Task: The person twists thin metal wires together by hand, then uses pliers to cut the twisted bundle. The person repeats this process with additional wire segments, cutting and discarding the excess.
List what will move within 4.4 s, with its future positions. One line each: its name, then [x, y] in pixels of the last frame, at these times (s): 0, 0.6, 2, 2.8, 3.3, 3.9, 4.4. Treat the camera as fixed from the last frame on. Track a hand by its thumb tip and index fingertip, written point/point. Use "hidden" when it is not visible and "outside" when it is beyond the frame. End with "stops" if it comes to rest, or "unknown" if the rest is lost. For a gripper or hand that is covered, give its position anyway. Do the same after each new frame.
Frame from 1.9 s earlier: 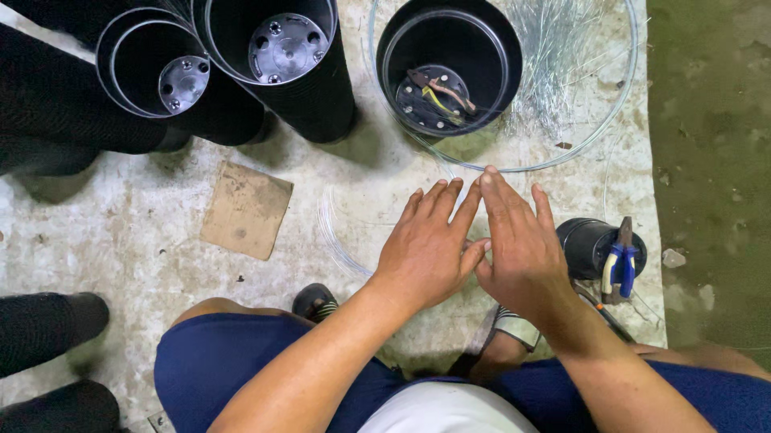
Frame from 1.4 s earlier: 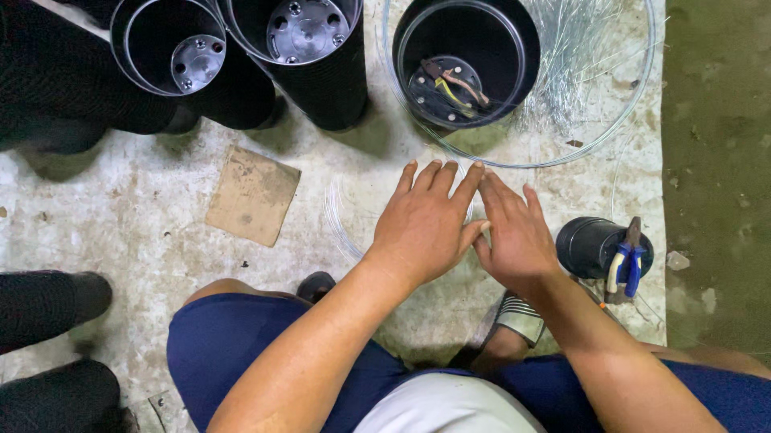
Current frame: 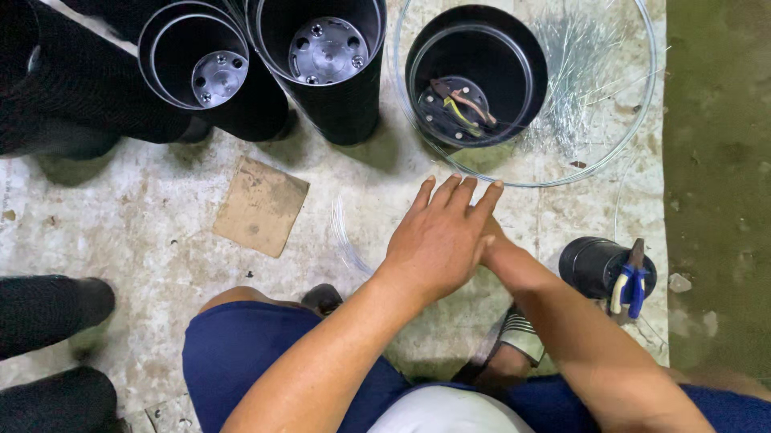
long hooked wire bundle: hidden [485, 206] [478, 203] [427, 181] [422, 193] [428, 210] [428, 172]
left hand: [486, 244]/[492, 183] [474, 213]/[484, 184] [472, 191]/[477, 189] [395, 128]/[399, 131] [380, 120]/[384, 123] [412, 132]/[414, 125] [434, 137]/[439, 130]
right hand: [437, 226]/[433, 198] [495, 209]/[492, 196] [490, 216]/[469, 211] [476, 252]/[457, 249] [478, 274]/[467, 270] [514, 181]/[519, 170] [507, 139]/[513, 134]

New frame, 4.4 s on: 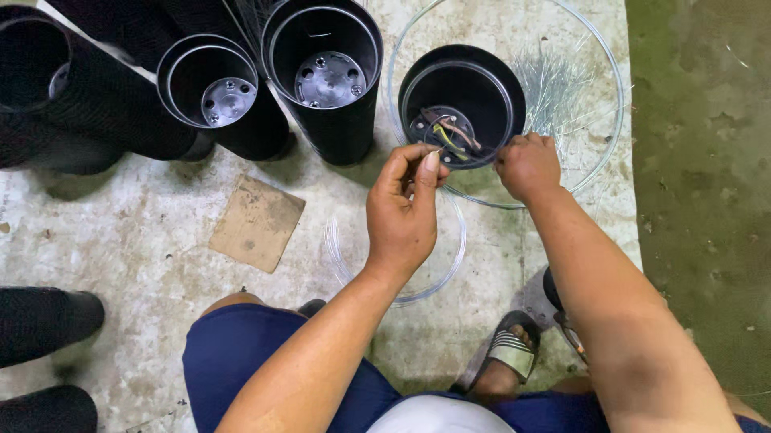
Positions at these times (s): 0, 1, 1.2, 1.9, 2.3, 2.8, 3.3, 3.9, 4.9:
long hooked wire bundle: [429, 192] [488, 213] [491, 215] [490, 235] [486, 241] [447, 246] [438, 244] [441, 243] [436, 250]
short thin tie wire: hidden [528, 231] [517, 214] [510, 227] [511, 229] [504, 229] [506, 232] [507, 232] [498, 238]
left hand: [435, 160]/[439, 154] [488, 213]/[490, 209] [491, 218]/[493, 216] [494, 235]/[492, 235] [500, 253]/[490, 240] [489, 240]/[495, 228] [492, 245]/[499, 235] stops
right hand: [496, 165]/[501, 161] [543, 228]/[541, 230] [526, 219]/[522, 216] [529, 224]/[517, 217] [532, 218]/[523, 220] [531, 218]/[527, 222] [529, 224]/[521, 225] [548, 223]/[534, 227] [514, 241]/[507, 238]

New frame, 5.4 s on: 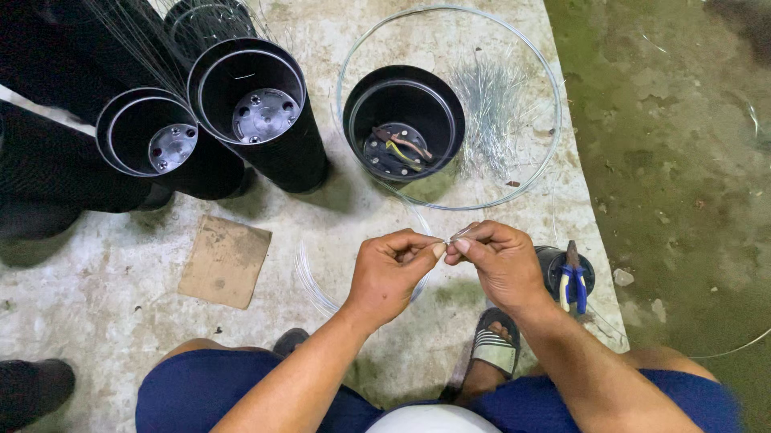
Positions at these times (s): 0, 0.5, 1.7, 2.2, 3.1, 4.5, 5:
long hooked wire bundle: [398, 257] [397, 259] [402, 279] [409, 270] [405, 269] [388, 277] [383, 283]
short thin tie wire: [447, 243] [438, 245] [455, 266] [459, 263] [444, 255] [445, 249] [450, 261]
left hand: [439, 252]/[442, 251] [433, 246]/[435, 245] [453, 276]/[451, 270] [451, 270]/[452, 270] [439, 261]/[437, 257] [437, 252]/[440, 245] [444, 270]/[443, 266]
right hand: [464, 244]/[461, 245] [449, 263]/[448, 250] [462, 263]/[457, 260] [469, 257]/[468, 262] [462, 264]/[454, 251] [457, 264]/[457, 253] [461, 271]/[461, 263]

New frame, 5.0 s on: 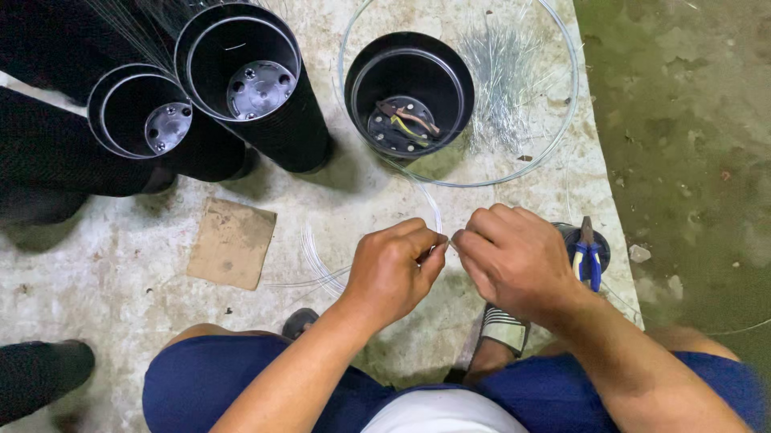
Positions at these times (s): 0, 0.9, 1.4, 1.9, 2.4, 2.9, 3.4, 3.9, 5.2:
long hooked wire bundle: [379, 265] [405, 255] [399, 256] [394, 252] [402, 265] [397, 272] [388, 262] [389, 257] [424, 291]
short thin tie wire: [449, 242] [460, 246] [450, 241] [448, 239] [456, 251] [466, 260] [469, 266] [461, 253] [479, 280]
left hand: [443, 251]/[442, 247] [450, 256]/[452, 259] [440, 249]/[445, 241] [434, 248]/[439, 242] [445, 258]/[447, 255] [457, 272]/[456, 266] [454, 286]/[459, 274] [448, 265]/[451, 254] [463, 296]/[458, 285]
right hand: [460, 251]/[460, 244] [469, 246]/[463, 252] [464, 248]/[456, 253] [481, 264]/[491, 241] [466, 269]/[467, 247] [473, 261]/[477, 263] [470, 256]/[469, 270] [468, 260]/[472, 250] [481, 287]/[485, 279]

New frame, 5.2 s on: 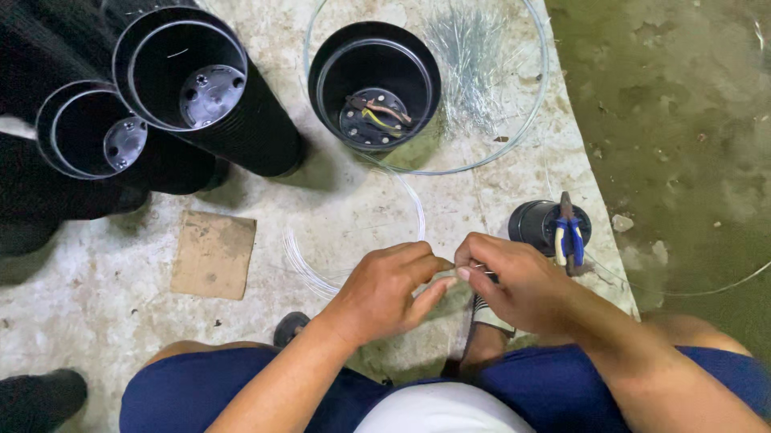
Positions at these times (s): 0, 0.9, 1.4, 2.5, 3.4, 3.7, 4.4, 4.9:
blue and cream handled pliers: [567, 227] [567, 227] [560, 221] [455, 253] [444, 265] stops
long hooked wire bundle: [404, 286] [452, 221] [451, 206] [484, 153] [464, 178] [450, 176] [441, 174] [439, 169]
left hand: [443, 288]/[436, 277] [452, 270]/[453, 246] [437, 250]/[437, 247] [393, 238]/[392, 214] [392, 257]/[398, 222] [395, 252]/[398, 223] [399, 253]/[398, 229] [401, 248]/[397, 230]
right hand: [461, 277]/[464, 269] [455, 256]/[443, 258] [535, 235]/[573, 215] [454, 275]/[447, 265] [446, 295]/[436, 285] [448, 294]/[438, 280] [446, 292]/[443, 283] [444, 289]/[440, 274]

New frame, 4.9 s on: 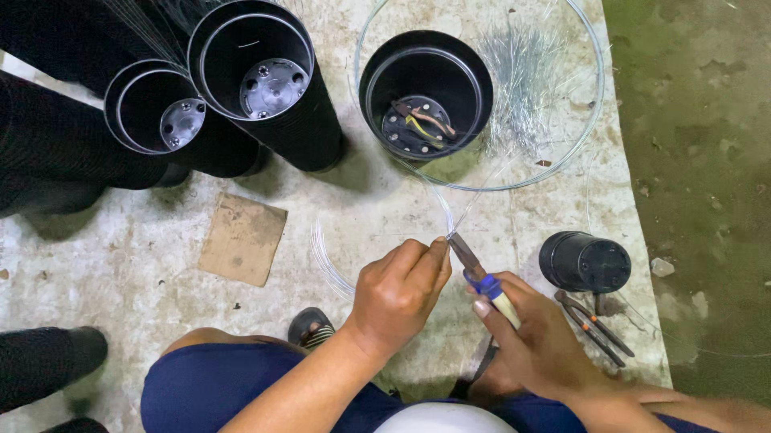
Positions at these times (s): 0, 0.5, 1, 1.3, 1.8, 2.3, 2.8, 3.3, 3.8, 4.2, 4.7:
blue and cream handled pliers: [484, 283] [482, 283] [482, 282] [483, 283] [483, 287] [484, 287] [484, 287] [486, 291] [489, 292] [500, 271] [583, 230]
long hooked wire bundle: [494, 186] [513, 178] [537, 173] [535, 171] [553, 171] [566, 168] [562, 165] [567, 175] [574, 175] [559, 142] [504, 192]
left hand: [443, 260]/[442, 242] [446, 259]/[443, 245] [444, 252]/[445, 246] [445, 251]/[444, 247] [445, 253]/[445, 253] [450, 253]/[451, 262] [450, 252]/[451, 263] [447, 257]/[452, 266] [448, 256]/[454, 265] [449, 245]/[456, 254] [464, 258]/[469, 271]
right hand: [478, 306]/[474, 291] [479, 306]/[471, 292] [475, 308]/[465, 294] [478, 307]/[468, 295] [478, 306]/[471, 295] [477, 308]/[469, 298] [478, 307]/[474, 292] [480, 307]/[478, 293] [483, 305]/[481, 291] [491, 285]/[488, 275] [567, 240]/[585, 240]

